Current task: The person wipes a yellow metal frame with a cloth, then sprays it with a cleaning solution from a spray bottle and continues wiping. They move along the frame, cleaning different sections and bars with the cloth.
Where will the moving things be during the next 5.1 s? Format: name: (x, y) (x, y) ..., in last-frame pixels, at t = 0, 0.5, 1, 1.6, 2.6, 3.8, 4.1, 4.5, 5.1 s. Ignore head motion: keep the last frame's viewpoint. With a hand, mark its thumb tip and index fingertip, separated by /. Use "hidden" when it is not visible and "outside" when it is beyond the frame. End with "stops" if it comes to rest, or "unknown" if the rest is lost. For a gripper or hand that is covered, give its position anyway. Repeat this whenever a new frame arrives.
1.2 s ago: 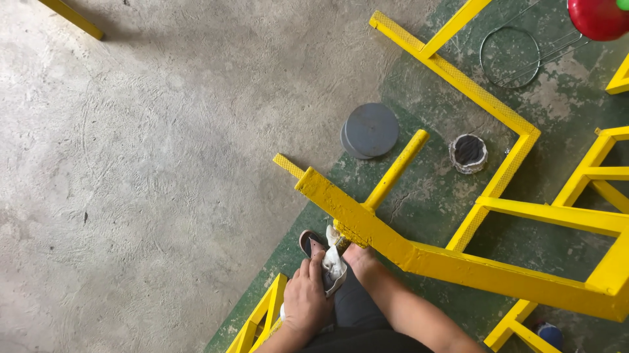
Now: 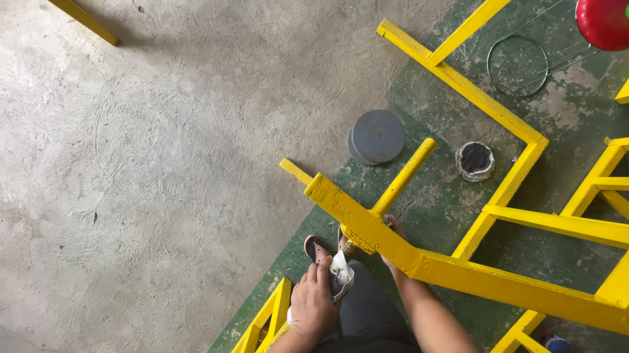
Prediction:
white spray bottle: (320, 290) (323, 287) (324, 285) (324, 289) (320, 289) (317, 283) (316, 282) (312, 284) (326, 243)
stained white cloth: hidden hidden hidden hidden (365, 207) (340, 227) (346, 240) (353, 270) (391, 221)
left hand: (344, 286)/(328, 256) (347, 285)/(330, 253) (347, 283)/(330, 252) (349, 287)/(331, 256) (341, 289)/(327, 254) (339, 283)/(324, 250) (335, 283)/(324, 250) (331, 285)/(320, 252) (343, 246)/(334, 218)
right hand: (392, 216)/(381, 213) (392, 210)/(376, 208) (391, 208)/(370, 207) (391, 209)/(371, 207) (357, 238)/(354, 226) (366, 213)/(357, 214) (367, 232)/(360, 225) (364, 258)/(346, 253) (392, 252)/(391, 218)

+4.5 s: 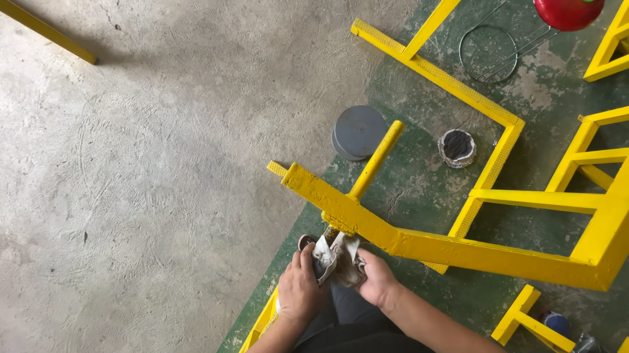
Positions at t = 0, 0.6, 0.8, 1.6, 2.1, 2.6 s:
white spray bottle: (306, 277) (314, 232) (317, 212) (336, 196) stops
stained white cloth: (346, 261) (374, 204) (372, 197) (385, 201) (380, 201) (392, 200)
left hand: (325, 276)/(311, 245) (331, 235)/(319, 207) (341, 214)/(338, 187) (362, 202)/(355, 169) (363, 210)/(357, 169) (353, 231)/(368, 173)
right hand: (355, 248)/(338, 245) (378, 233)/(374, 202) (375, 226)/(369, 197) (369, 230)/(366, 206) (370, 228)/(366, 208) (377, 222)/(374, 208)

